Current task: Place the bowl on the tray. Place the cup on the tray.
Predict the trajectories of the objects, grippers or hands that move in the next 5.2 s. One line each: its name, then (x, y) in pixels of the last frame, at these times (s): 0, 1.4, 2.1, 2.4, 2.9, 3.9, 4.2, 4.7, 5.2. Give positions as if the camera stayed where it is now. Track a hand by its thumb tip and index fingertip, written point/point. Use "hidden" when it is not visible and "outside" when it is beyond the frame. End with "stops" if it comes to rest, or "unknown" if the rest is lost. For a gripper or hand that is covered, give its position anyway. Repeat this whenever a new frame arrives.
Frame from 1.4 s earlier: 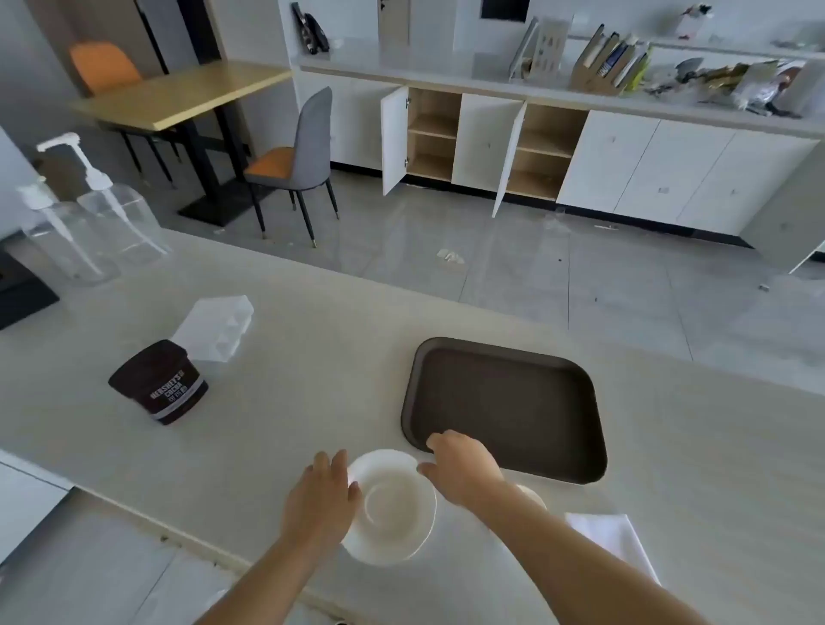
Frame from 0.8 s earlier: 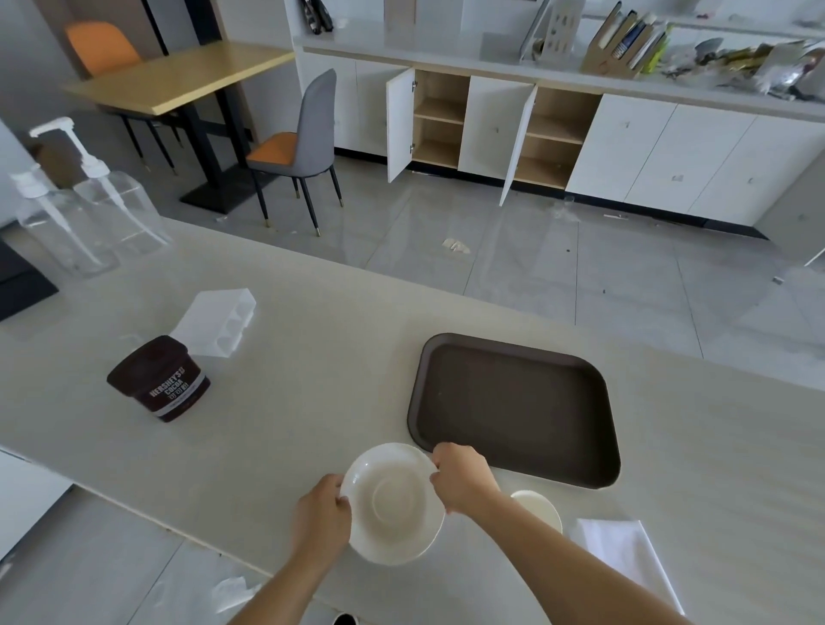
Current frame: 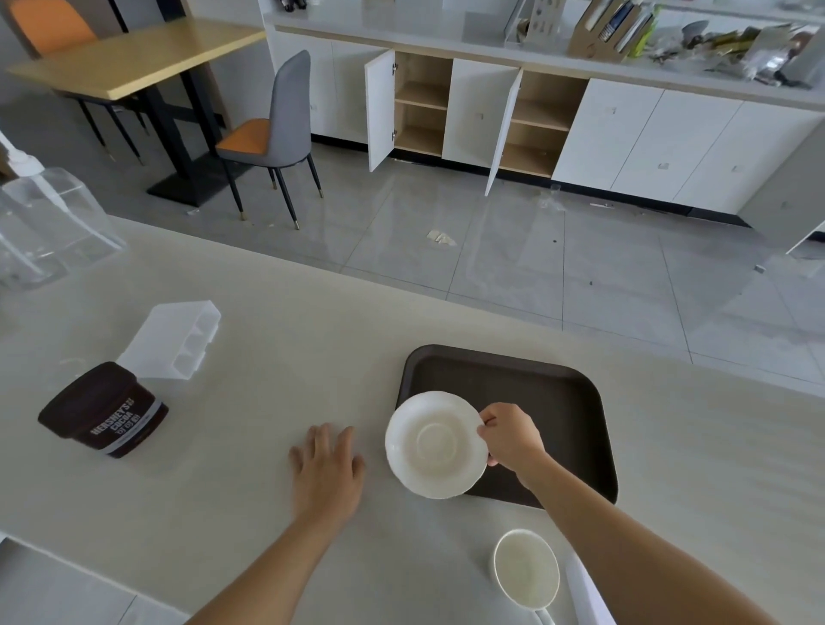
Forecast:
white cup with handle: (525, 570) (525, 570) (525, 570) (525, 570) (523, 542) (520, 450) (527, 448) stops
right hand: (492, 432)/(479, 433) (486, 420)/(476, 419) (540, 467)/(530, 467) outside/(565, 612) (560, 586)/(562, 583) (564, 458)/(554, 451) (560, 443)/(551, 431) (586, 458)/(583, 440) (636, 567)/(655, 542)

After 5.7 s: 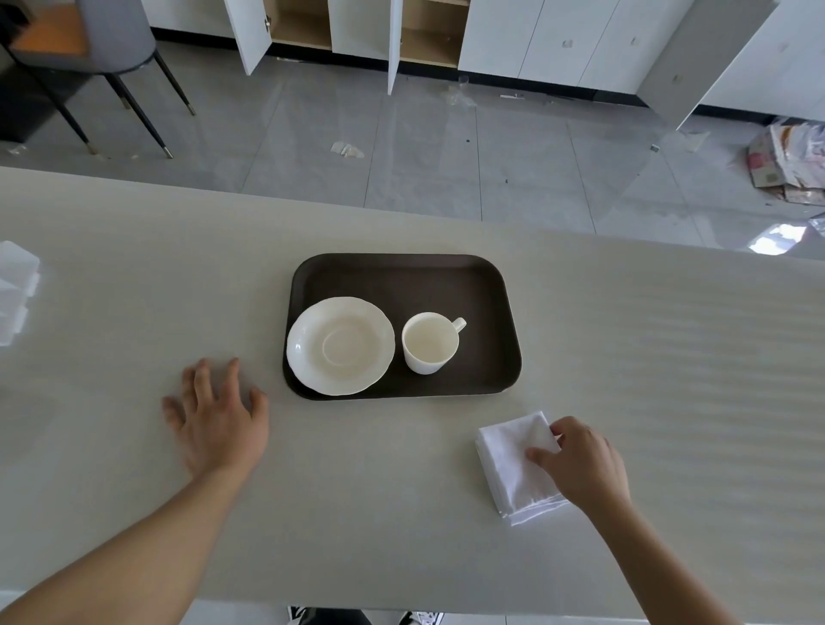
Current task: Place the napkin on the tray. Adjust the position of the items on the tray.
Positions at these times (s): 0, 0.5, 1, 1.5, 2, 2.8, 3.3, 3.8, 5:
shallow white bowl: (340, 345) (340, 345) (340, 345) (340, 345) (340, 345) (340, 345) (341, 346) (343, 347) (340, 293)
folded white napkin: (523, 465) (530, 405) (510, 335) (494, 346) (494, 349) (484, 354) stops
right hand: (531, 448)/(548, 435) (548, 384)/(557, 378) (536, 321)/(544, 319) (512, 343)/(530, 346) (525, 350)/(540, 350) (433, 285)/(435, 291) (369, 301)/(379, 303) (371, 305)/(370, 310) (386, 275)/(380, 276)

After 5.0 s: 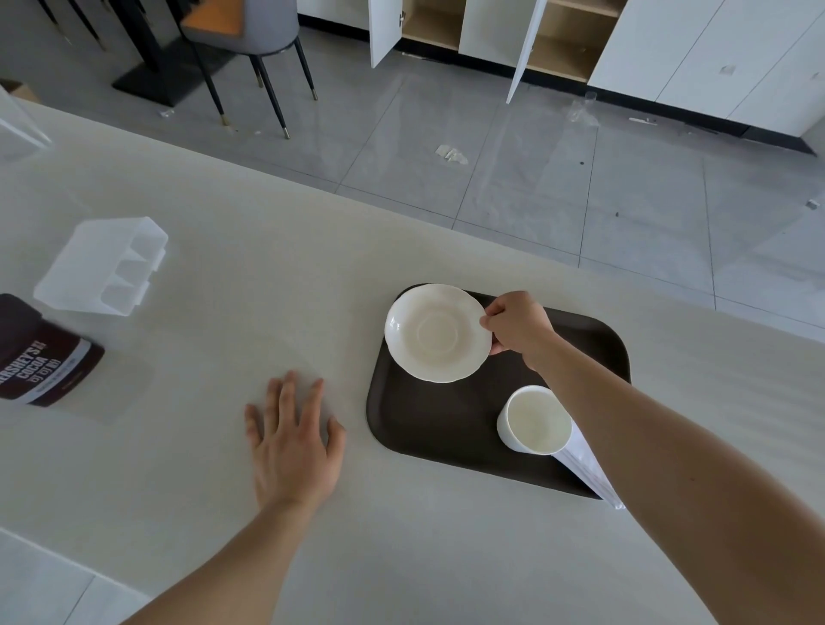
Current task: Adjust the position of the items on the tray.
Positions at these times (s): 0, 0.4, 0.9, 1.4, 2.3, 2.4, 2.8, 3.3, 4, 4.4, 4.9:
white cup with handle: (535, 420) (535, 420) (535, 420) (535, 420) (530, 393) (529, 383) (527, 353) (536, 341) (531, 338) stops
right hand: (490, 321)/(484, 321) (487, 326)/(485, 324) (484, 327)/(485, 326) (541, 333)/(529, 331) (570, 395)/(566, 395) (571, 389)/(565, 389) (554, 375)/(555, 385) (537, 367)/(537, 387) (527, 362)/(531, 381) stops

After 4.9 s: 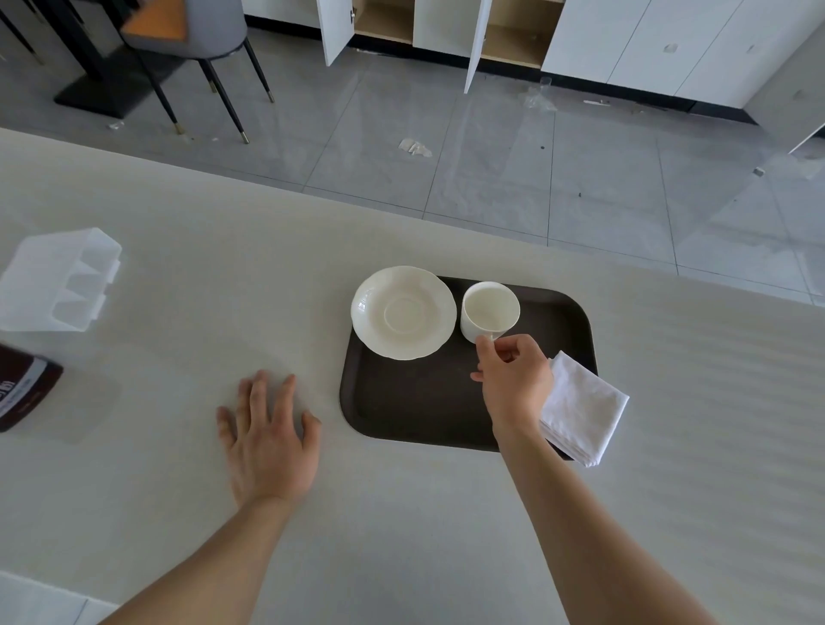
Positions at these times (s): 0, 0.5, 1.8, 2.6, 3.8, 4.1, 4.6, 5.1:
folded white napkin: (579, 408) (579, 408) (547, 387) (548, 386) (552, 367) (552, 356) (551, 340) (549, 335)
left hand: (301, 419)/(284, 384) (300, 419)/(283, 383) (303, 418)/(285, 384) (365, 413)/(364, 404) (523, 414)/(525, 396) (518, 403)/(525, 388) (532, 391)/(528, 364) (533, 399)/(522, 356)
right hand: (487, 335)/(491, 352) (483, 336)/(492, 353) (580, 382)/(580, 398) (589, 420)/(591, 402) (587, 403)/(585, 399) (587, 393)/(583, 390) (585, 382)/(584, 378) (581, 379)/(581, 373)

